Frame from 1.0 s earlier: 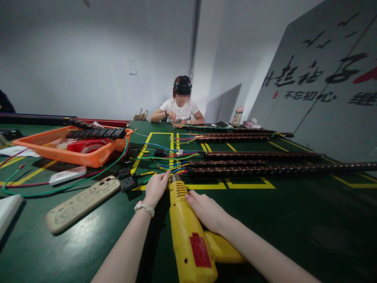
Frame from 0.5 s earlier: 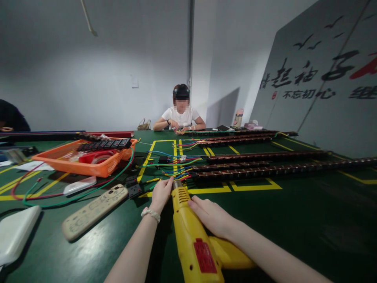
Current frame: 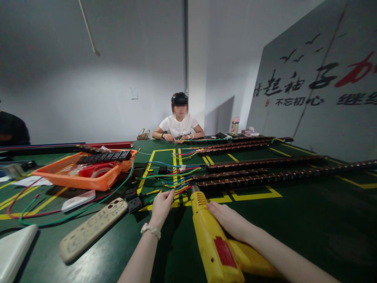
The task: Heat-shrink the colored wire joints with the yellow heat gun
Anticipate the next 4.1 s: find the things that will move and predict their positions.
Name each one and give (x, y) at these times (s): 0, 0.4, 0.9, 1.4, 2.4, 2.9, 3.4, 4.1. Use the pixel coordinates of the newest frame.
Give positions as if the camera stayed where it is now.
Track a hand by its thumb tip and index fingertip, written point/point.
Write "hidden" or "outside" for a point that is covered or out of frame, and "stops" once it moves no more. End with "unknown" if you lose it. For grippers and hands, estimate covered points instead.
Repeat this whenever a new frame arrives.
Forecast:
yellow heat gun: (212, 240) (214, 234) (210, 236) (205, 234) (219, 234) (215, 236) (197, 245) (219, 236)
right hand: (206, 202)/(206, 215) (209, 201)/(210, 215) (201, 203)/(201, 213) (195, 206)/(197, 216) (208, 198)/(215, 220) (205, 199)/(212, 219) (189, 207)/(199, 228) (208, 198)/(213, 217)

